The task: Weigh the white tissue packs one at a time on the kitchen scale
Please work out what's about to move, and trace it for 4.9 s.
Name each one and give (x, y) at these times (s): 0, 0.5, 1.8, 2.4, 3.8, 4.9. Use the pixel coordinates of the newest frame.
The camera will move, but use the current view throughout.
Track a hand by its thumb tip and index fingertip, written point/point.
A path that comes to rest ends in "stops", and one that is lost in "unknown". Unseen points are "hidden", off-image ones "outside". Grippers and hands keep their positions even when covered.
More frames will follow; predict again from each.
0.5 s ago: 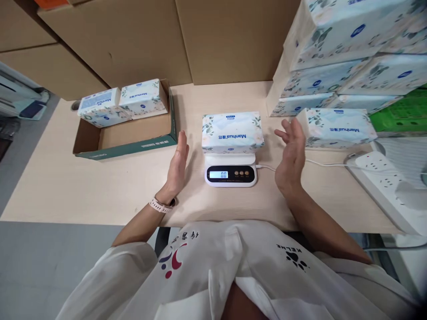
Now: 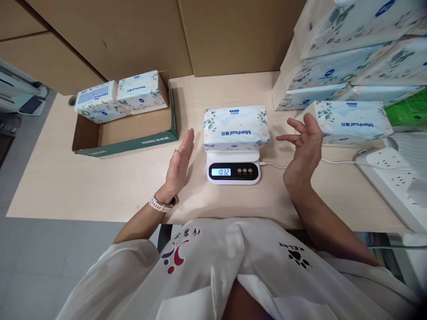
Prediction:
white floral tissue pack: (236, 128) (236, 128) (236, 128) (236, 128) (92, 129) (106, 126)
left hand: (175, 148)/(195, 128) (176, 148)/(195, 129) (179, 148)/(197, 130) (180, 148)/(197, 130) (69, 120)/(71, 118) unknown
right hand: (311, 140)/(302, 110) (313, 140)/(294, 116) (313, 140)/(279, 136) (305, 141)/(279, 128) (146, 198)/(131, 166) unknown

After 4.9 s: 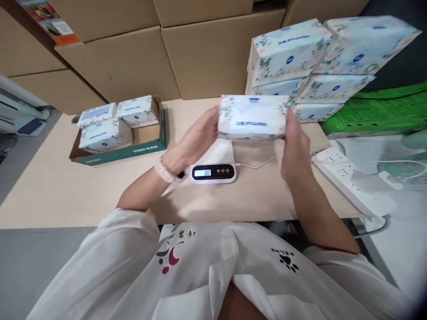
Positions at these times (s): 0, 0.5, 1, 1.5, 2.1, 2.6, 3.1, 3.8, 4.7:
white floral tissue pack: hidden (212, 138) (214, 139) (214, 139) (214, 139) (214, 139) (214, 139) (214, 139) (131, 109)

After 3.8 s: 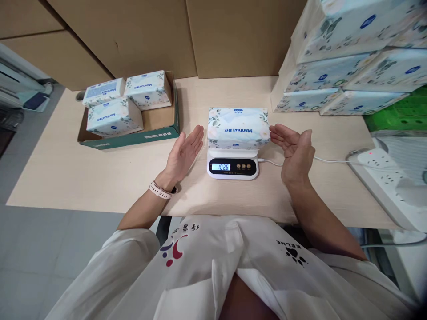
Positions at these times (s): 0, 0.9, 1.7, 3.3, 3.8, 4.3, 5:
white floral tissue pack: (238, 128) (146, 86) (149, 116) stops
white floral tissue pack: (354, 25) (354, 25) (354, 25) hidden (239, 111) (230, 130) (230, 130)
left hand: (184, 128)/(202, 122) (132, 112)/(123, 88) (144, 117)/(131, 100) unknown
right hand: (313, 127)/(274, 127) (174, 111)/(173, 78) (159, 118)/(169, 117) unknown

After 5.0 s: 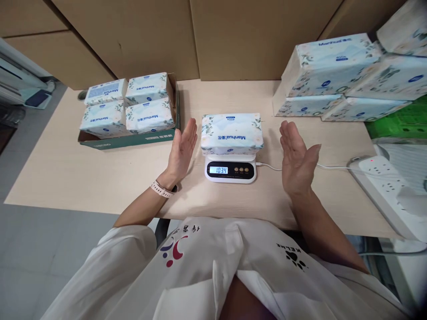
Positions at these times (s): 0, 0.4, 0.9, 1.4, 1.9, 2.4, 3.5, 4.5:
white floral tissue pack: (232, 133) (232, 133) (232, 133) (232, 133) (232, 133) (232, 133) (137, 78) (137, 70)
left hand: (177, 126)/(196, 115) (178, 127)/(198, 116) (178, 126)/(198, 117) (180, 126)/(198, 118) (180, 127)/(198, 118) (182, 129)/(197, 119) (117, 69)/(104, 59) (301, 63)/(297, 65)
right hand: (320, 143)/(286, 122) (319, 142)/(286, 123) (316, 141)/(287, 123) (314, 142)/(284, 122) (312, 143)/(283, 124) (292, 146)/(270, 128) (135, 67)/(146, 53) (366, 78)/(371, 66)

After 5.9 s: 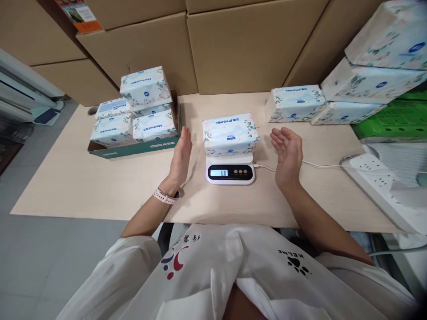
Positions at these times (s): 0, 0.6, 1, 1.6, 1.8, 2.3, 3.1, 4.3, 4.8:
white floral tissue pack: (230, 134) (230, 134) (230, 134) (230, 134) (230, 135) (151, 102) (139, 112) stops
white floral tissue pack: (295, 104) (295, 104) (295, 104) (295, 104) (295, 104) (295, 104) (291, 108) (289, 95) (277, 93)
left hand: (182, 135)/(186, 123) (184, 135)/(195, 125) (188, 136)/(197, 128) (197, 141)/(201, 132) (198, 143)/(201, 131) (119, 114)/(124, 95) (183, 95)/(187, 85) unknown
right hand: (292, 139)/(279, 130) (299, 137)/(281, 130) (299, 137)/(278, 126) (278, 137)/(262, 125) (266, 135)/(254, 124) (165, 105)/(175, 87) (312, 110)/(317, 98) (312, 93)/(309, 93) (316, 81)/(293, 90)

